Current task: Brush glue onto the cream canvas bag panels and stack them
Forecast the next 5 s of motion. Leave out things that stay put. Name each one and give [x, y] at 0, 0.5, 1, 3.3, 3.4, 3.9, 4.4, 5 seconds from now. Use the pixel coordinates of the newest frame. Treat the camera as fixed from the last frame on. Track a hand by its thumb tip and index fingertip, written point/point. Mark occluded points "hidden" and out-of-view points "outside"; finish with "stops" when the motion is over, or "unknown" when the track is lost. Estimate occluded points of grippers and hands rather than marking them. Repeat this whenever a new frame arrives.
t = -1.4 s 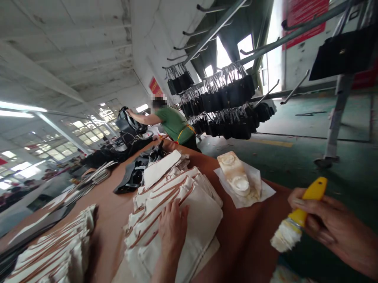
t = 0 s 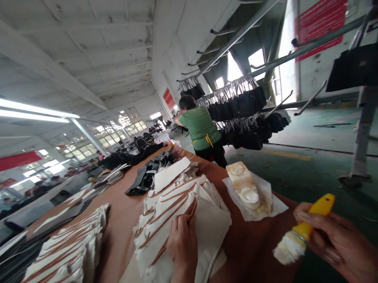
yellow-handled glue brush: [305, 229] [293, 221] [254, 205] [335, 214] [325, 216] [275, 225] [259, 231] [261, 230]
cream canvas panel with brown trim: [198, 236] [202, 236] [207, 256] outside [220, 282] [229, 279] outside outside
left hand: [190, 218]/[190, 219] [200, 200]/[199, 203] [227, 226]/[230, 223] [200, 272]/outside [201, 261]/[198, 276] [213, 245]/[213, 248] [225, 254]/[227, 255] [236, 267]/[239, 262]
right hand: [300, 211]/[300, 222] [289, 205]/[291, 214] [249, 196]/[252, 202] [332, 201]/[333, 208] [320, 204]/[322, 211] [272, 213]/[273, 216] [254, 219]/[257, 222] [251, 224]/[255, 231]

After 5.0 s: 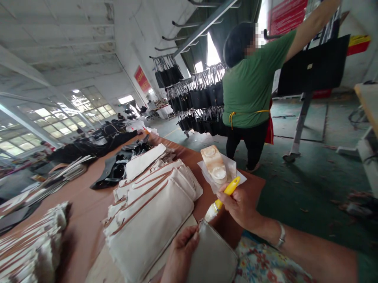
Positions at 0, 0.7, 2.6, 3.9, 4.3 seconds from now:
yellow-handled glue brush: [222, 200] [231, 222] hidden [223, 167] [230, 169]
cream canvas panel with brown trim: [207, 258] [220, 273] hidden hidden hidden
cream canvas panel with brown trim: [152, 226] [152, 226] [152, 226] [175, 208] [177, 217]
left hand: [201, 232]/[205, 229] [210, 252]/[212, 250] [109, 254]/[111, 242] [169, 196]/[169, 198] [181, 199]/[182, 199]
right hand: [215, 196]/[218, 201] [226, 216]/[231, 224] unknown

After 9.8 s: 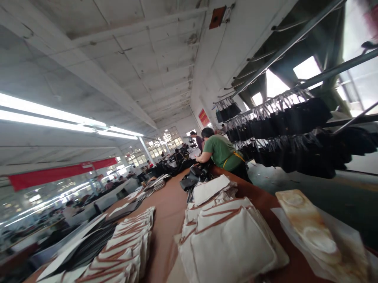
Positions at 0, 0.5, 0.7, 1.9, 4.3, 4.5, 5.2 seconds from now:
yellow-handled glue brush: hidden [352, 275] outside outside hidden hidden outside

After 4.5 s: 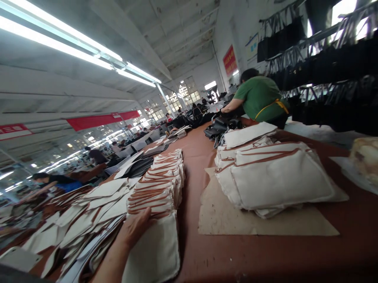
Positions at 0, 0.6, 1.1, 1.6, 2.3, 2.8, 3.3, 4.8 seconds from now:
cream canvas panel with brown trim: [279, 179] [279, 179] [288, 176] [353, 202] outside hidden hidden hidden
left hand: [153, 221]/[151, 222] [267, 161]/[266, 154] [300, 151]/[296, 153] outside outside unknown

